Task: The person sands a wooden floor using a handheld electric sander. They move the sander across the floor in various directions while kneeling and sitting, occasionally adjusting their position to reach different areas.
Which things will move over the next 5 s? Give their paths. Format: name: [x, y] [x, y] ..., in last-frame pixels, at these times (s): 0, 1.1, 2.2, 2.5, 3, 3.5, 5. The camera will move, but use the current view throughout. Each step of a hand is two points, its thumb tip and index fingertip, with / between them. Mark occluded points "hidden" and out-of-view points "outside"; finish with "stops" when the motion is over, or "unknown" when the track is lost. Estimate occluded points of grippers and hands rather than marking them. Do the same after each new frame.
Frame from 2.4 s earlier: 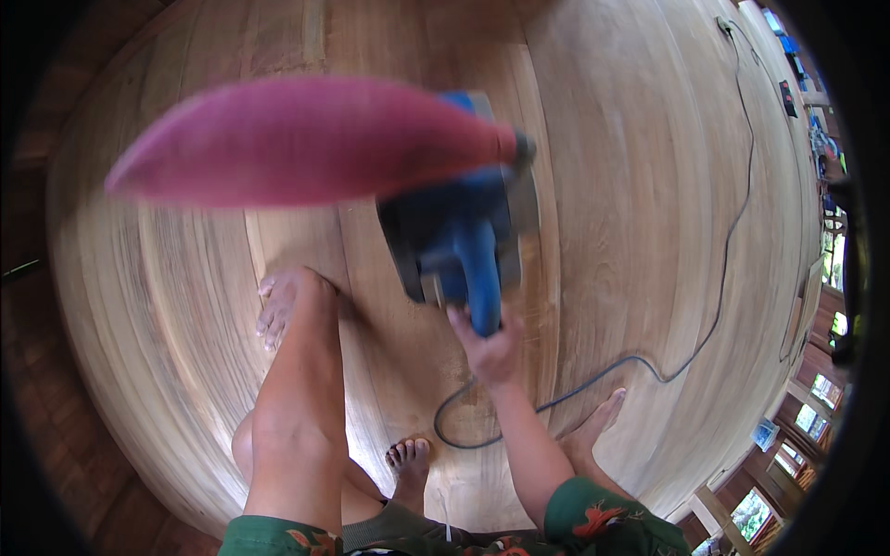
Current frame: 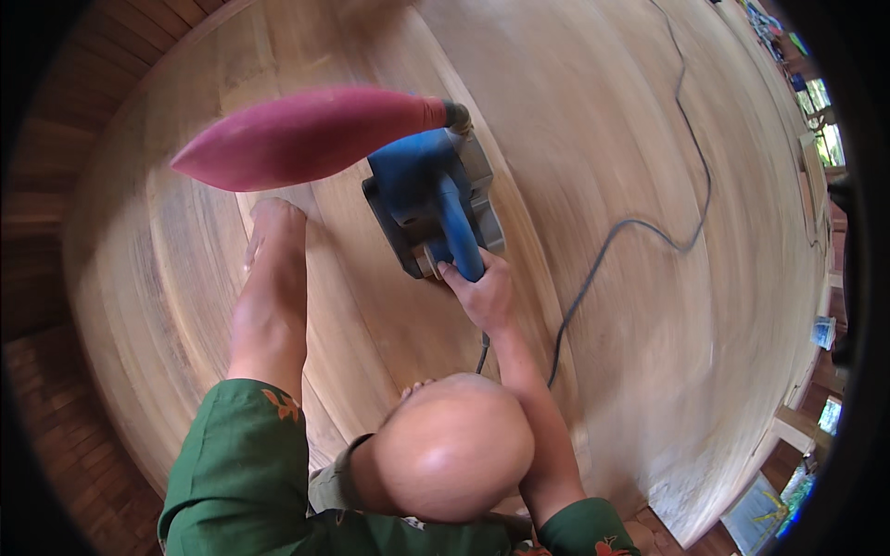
blue electric belt sander with pink dust bag: [428, 192] [473, 203] outside outside [372, 21] [395, 21] outside
left hand: [265, 206]/[264, 239] [276, 219]/[287, 219] unknown
right hand: [444, 263]/[455, 267] [496, 279]/[507, 281] outside outside [378, 52]/[391, 59] [401, 57]/[411, 61] outside

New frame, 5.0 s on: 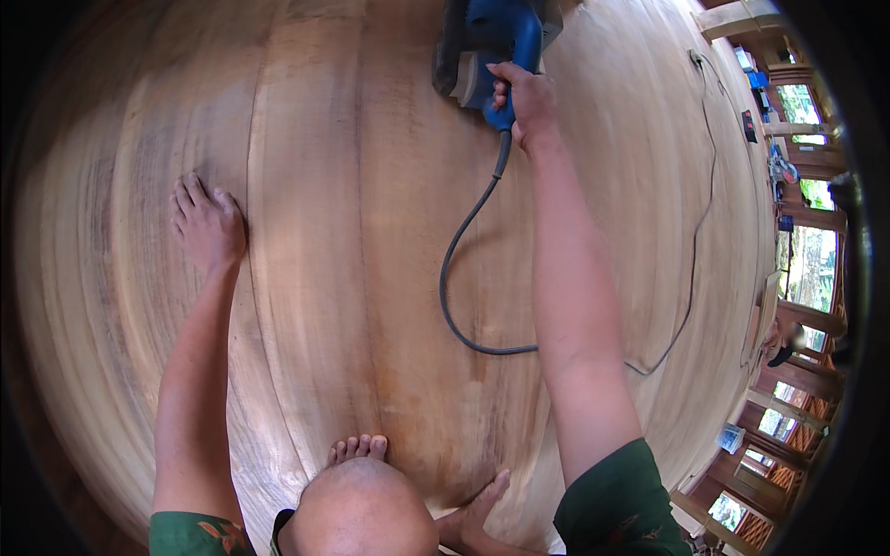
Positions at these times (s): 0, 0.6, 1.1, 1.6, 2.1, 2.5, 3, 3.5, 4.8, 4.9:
blue electric belt sander with pink dust bag: [494, 39] [514, 109] [528, 193] [482, 6] outside [480, 19] [508, 156] [502, 311] outside outside
left hand: [215, 191]/[189, 175] [217, 189]/[190, 174] [219, 189]/[192, 174] [218, 196]/[191, 179] [216, 201]/[189, 183] [214, 197]/[187, 180] [217, 189]/[189, 174] [212, 152]/[180, 167] unknown
right hand: [493, 65]/[496, 76] [506, 167]/[517, 173] [523, 260]/[532, 265] [490, 14]/[493, 19] outside [481, 27]/[484, 33] [495, 230]/[506, 236] [488, 385]/[496, 391] outside outside

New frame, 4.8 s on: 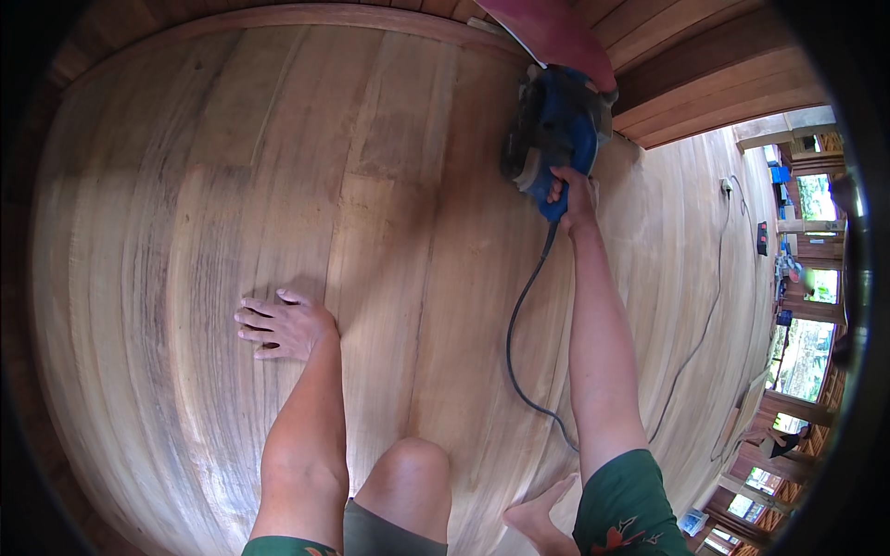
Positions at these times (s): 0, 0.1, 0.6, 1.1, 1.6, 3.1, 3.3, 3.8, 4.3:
blue electric belt sander with pink dust bag: [559, 128] [558, 124] [556, 122] [556, 199] [521, 382] [522, 119] [502, 110] [514, 124] [575, 157]
right hand: [554, 166]/[558, 176] [553, 163]/[558, 175] [552, 162]/[556, 171] [547, 253]/[553, 258] [497, 442]/[503, 449] [519, 157]/[523, 167] [503, 152]/[507, 163] [517, 160]/[520, 174] [570, 190]/[572, 200]

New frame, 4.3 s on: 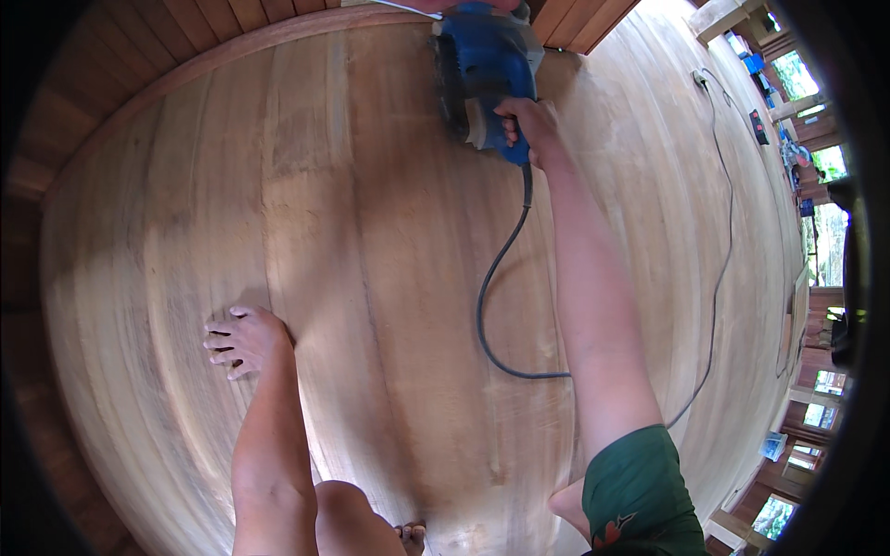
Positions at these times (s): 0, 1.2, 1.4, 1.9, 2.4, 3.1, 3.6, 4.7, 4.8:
blue electric belt sander with pink dust bag: [487, 69] [538, 95] [545, 112] [559, 195] [583, 335] [587, 402] [573, 426] [579, 426] [582, 428]
right hand: [498, 106]/[505, 116] [549, 123]/[556, 131] [554, 140]/[562, 147] [567, 242]/[576, 247] [575, 385]/[584, 384] [568, 432]/[569, 434] [556, 449]/[553, 430] [563, 448]/[559, 426] [565, 452]/[561, 429]

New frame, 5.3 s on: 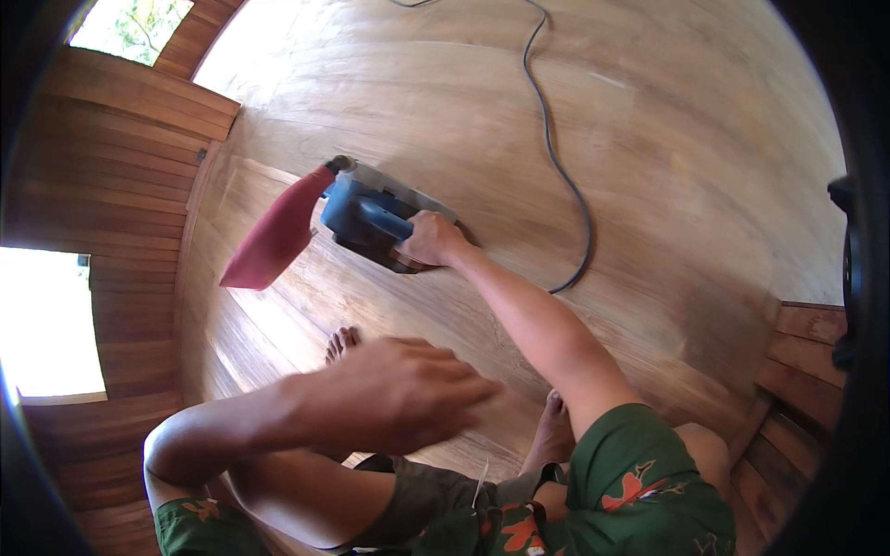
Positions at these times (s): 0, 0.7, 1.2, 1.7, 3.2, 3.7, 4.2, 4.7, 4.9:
blue electric belt sander with pink dust bag: [378, 217] [433, 225] [286, 190] [299, 185] [348, 175] [486, 208] [557, 237] [349, 188] [334, 189]
left hand: [467, 418]/[491, 380] [252, 285]/[262, 282] [279, 371]/[286, 370] [267, 378]/[273, 374] [376, 421]/[378, 408] [394, 390]/[398, 380] [401, 391]/[405, 386] [376, 432]/[378, 421] [385, 462]/[388, 452]
right hand: [404, 245]/[407, 233] [484, 268]/[493, 255] [309, 209]/[319, 200] [330, 203]/[343, 199] [383, 198]/[396, 196] [536, 256]/[549, 247] [615, 294]/[625, 281] [381, 208]/[389, 203] [360, 201]/[369, 198]

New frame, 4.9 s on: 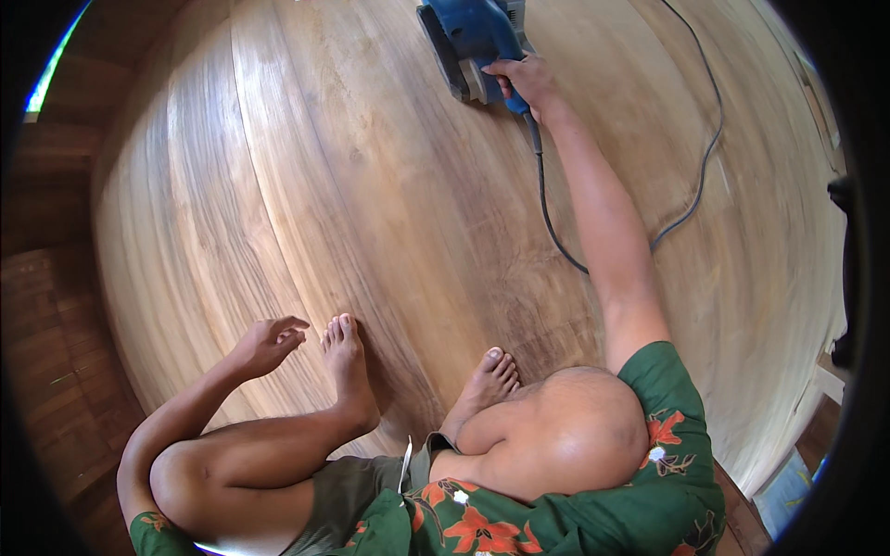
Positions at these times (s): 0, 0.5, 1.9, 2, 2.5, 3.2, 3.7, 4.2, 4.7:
blue electric belt sander with pink dust bag: [473, 36] [567, 179] [434, 50] [454, 65] [585, 257] [463, 27] [500, 73] [550, 189] [389, 1]
left hand: [300, 336]/[306, 323] [340, 289]/[343, 281] [308, 343]/[313, 334] [312, 339]/[317, 331] [357, 279]/[363, 274] [327, 288]/[329, 282] [310, 318]/[313, 313] [311, 234]/[317, 234] [284, 250]/[293, 247]
right hand: [487, 68]/[497, 74] [575, 248]/[587, 250] [449, 87]/[464, 94] [472, 114]/[488, 120] [587, 335]/[601, 334] [463, 61]/[475, 65] [509, 132]/[523, 123] [570, 278]/[576, 266] [401, 36]/[413, 37]

